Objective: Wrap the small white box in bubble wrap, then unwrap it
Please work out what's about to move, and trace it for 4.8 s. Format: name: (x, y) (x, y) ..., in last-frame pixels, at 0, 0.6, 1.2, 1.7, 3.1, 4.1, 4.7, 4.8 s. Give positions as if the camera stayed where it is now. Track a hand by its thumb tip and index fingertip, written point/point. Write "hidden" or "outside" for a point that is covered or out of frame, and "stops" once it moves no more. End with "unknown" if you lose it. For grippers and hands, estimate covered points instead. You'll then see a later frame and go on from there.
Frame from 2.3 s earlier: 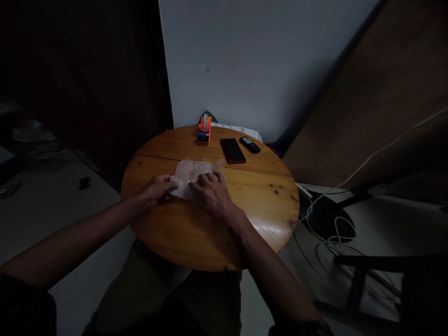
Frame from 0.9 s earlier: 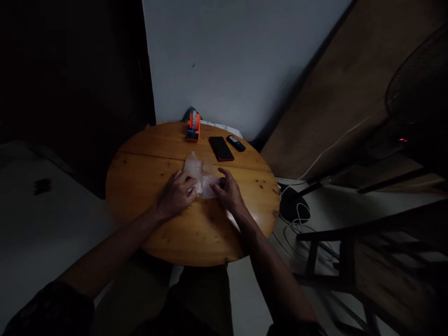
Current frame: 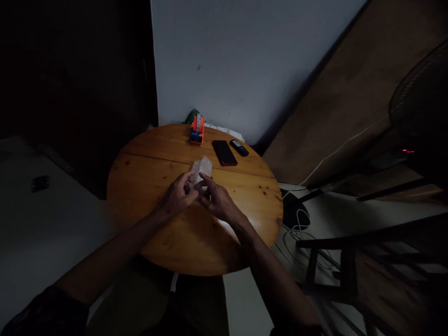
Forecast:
small white box with red logo: (197, 185) (198, 190) (197, 186) (196, 185) (196, 188) (197, 193) stops
left hand: (194, 192)/(196, 174) (193, 190)/(194, 182) (195, 191)/(196, 181) (195, 190)/(195, 180) (197, 192)/(196, 180) (198, 195)/(202, 184) (196, 193)/(203, 187) (196, 193)/(204, 189)
right hand: (199, 197)/(197, 173) (206, 197)/(206, 176) (201, 193)/(204, 176) (202, 188)/(205, 172) (198, 200)/(195, 172) (198, 178)/(201, 176) (201, 175)/(201, 177) (201, 175)/(201, 176)

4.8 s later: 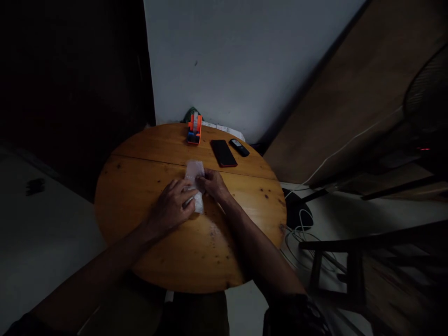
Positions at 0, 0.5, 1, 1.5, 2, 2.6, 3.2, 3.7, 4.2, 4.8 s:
clear bubble wrap sheet: (195, 187) (194, 186) (195, 190) (189, 206) (190, 204) (190, 196) (192, 198) (188, 197) stops
small white box with red logo: (195, 199) (194, 200) (193, 198) (189, 205) (189, 203) (190, 201) (191, 201) (188, 196) (185, 196) (184, 195)
left hand: (191, 198)/(200, 193) (191, 198)/(200, 192) (191, 198)/(189, 191) (194, 206)/(194, 194) (190, 210)/(195, 189) (192, 199)/(193, 182) (193, 198)/(193, 186) (188, 194)/(187, 182) stops
right hand: (197, 178)/(197, 179) (195, 170)/(197, 170) (197, 183)/(202, 181) (200, 210)/(191, 208) (197, 209)/(192, 206) (195, 186)/(197, 189) (196, 182)/(198, 188) (193, 185)/(188, 186) (193, 191)/(186, 192) (191, 201)/(186, 196)

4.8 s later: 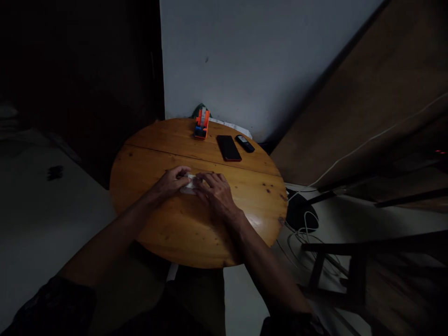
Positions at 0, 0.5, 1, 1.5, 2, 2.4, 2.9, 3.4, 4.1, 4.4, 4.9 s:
right hand: (196, 189)/(191, 184) (197, 188)/(194, 186) (208, 180)/(204, 175) (209, 176)/(207, 171) (194, 163)/(197, 158) (197, 165)/(199, 163) (200, 175)/(191, 175) (198, 183)/(190, 181) (204, 184)/(194, 173) (201, 186)/(189, 175) (219, 174)/(216, 168)

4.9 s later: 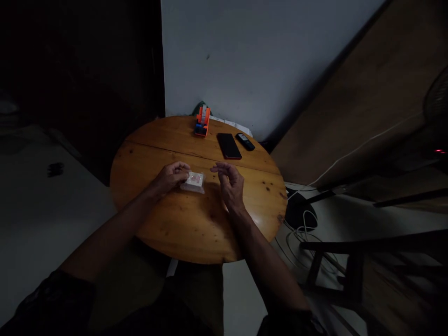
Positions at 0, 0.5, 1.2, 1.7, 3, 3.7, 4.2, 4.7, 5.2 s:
left hand: (190, 176)/(189, 170) (187, 172)/(186, 167) (190, 177)/(191, 173) (191, 175)/(190, 173) (193, 174)/(190, 173) (192, 175)/(189, 174) (189, 168)/(185, 164) (177, 164)/(175, 161) (181, 165)/(179, 163)
right hand: (219, 170)/(216, 165) (208, 176)/(206, 169) (208, 168)/(209, 164) (198, 159)/(200, 154) (206, 174)/(194, 166) (194, 177)/(192, 160) (213, 162)/(212, 155) (210, 166)/(211, 161) (198, 183)/(195, 172)

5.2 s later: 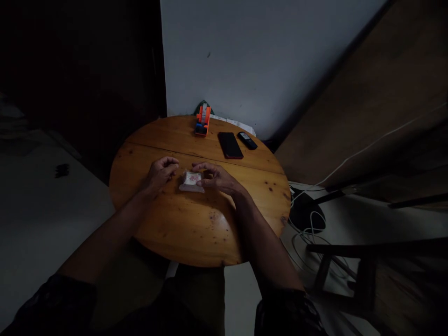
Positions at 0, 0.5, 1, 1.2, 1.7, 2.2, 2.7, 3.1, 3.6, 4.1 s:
clear bubble wrap sheet: (192, 182) (192, 182) (194, 186) (193, 187) (187, 189) (191, 180) (196, 169) stops
small white box with red logo: (193, 179) (193, 179) (192, 189) (188, 197) (184, 206) (190, 196) (193, 189) (192, 185) (193, 179) (194, 175)
left hand: (180, 165)/(178, 163) (185, 170)/(183, 167) (192, 174)/(194, 164) (194, 178)/(196, 171) (189, 171)/(186, 172) (191, 172)/(186, 174) (180, 160)/(176, 163) (189, 173)/(180, 158) (171, 165)/(169, 157) (182, 167)/(181, 154)
right hand: (196, 184)/(193, 172) (199, 166)/(201, 169) (209, 157)/(210, 161) (212, 155)/(213, 159) (197, 177)/(197, 161) (203, 161)/(207, 159) (210, 160)/(212, 165) (209, 161)/(211, 166) (221, 167)/(222, 159) (206, 161)/(206, 154)

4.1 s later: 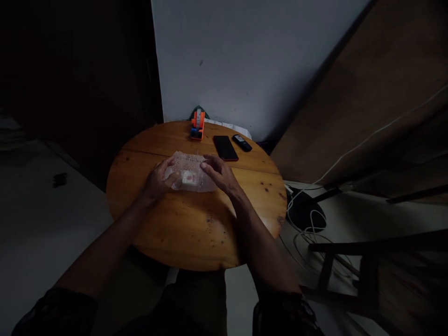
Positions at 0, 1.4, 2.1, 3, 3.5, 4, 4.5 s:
clear bubble wrap sheet: (191, 173) (189, 180) stops
small white box with red logo: (189, 178) (237, 174) (239, 176) (192, 173) (189, 177) stops
left hand: (177, 172)/(176, 159) (187, 200)/(187, 174) (186, 191)/(185, 175) (173, 179)/(179, 168) (175, 178)/(180, 168) (176, 177)/(181, 168) (175, 210)/(184, 200)
right hand: (200, 165)/(201, 158) (231, 173)/(233, 165) (200, 176)/(198, 173) (198, 180)/(194, 164) (195, 184)/(191, 169) (195, 185)/(189, 169) (192, 184)/(191, 165)

